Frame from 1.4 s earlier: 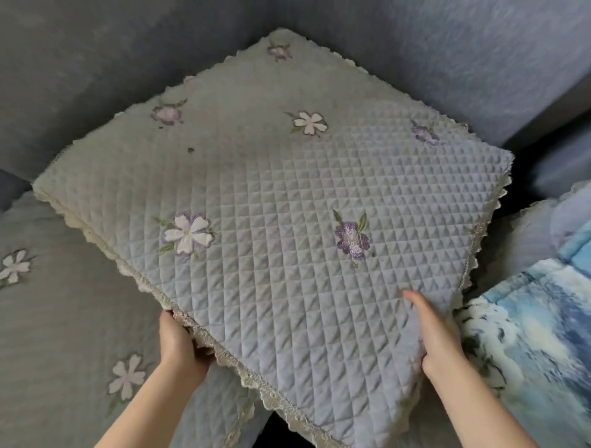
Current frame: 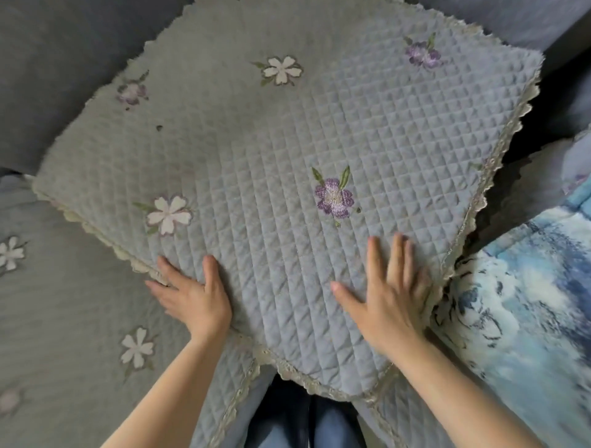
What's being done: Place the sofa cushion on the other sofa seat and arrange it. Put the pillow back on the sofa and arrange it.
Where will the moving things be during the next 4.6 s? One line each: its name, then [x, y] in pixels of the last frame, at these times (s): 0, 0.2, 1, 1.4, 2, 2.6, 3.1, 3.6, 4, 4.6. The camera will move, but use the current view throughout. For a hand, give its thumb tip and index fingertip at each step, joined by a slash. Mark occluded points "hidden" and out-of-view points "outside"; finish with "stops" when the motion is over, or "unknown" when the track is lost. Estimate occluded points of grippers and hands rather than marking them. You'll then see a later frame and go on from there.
square grey quilted seat cushion: [277, 162] [281, 162] [295, 162] [297, 166] [263, 162] [266, 115] stops
left hand: [207, 256]/[162, 254] [216, 260]/[166, 267] [177, 198]/[135, 191] [187, 200]/[149, 192] [320, 274]/[291, 248] unknown
right hand: [334, 281]/[380, 232] [307, 319]/[337, 265] [236, 236]/[240, 194] [233, 232]/[235, 194] [367, 266]/[385, 232] unknown

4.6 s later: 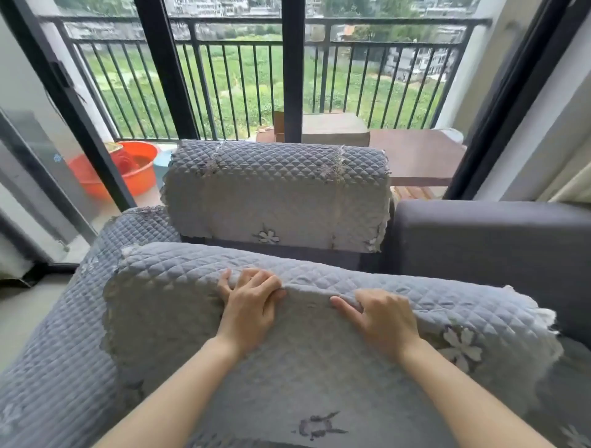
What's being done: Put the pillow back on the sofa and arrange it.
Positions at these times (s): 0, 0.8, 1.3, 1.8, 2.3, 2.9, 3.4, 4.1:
long grey quilted back cushion: [319, 360] [273, 286] [292, 304] hidden hidden hidden hidden hidden
left hand: [278, 291]/[279, 294] [264, 277]/[257, 251] [385, 422]/[383, 394] unknown
right hand: [334, 299]/[369, 314] [330, 287]/[330, 259] outside/[460, 420] unknown

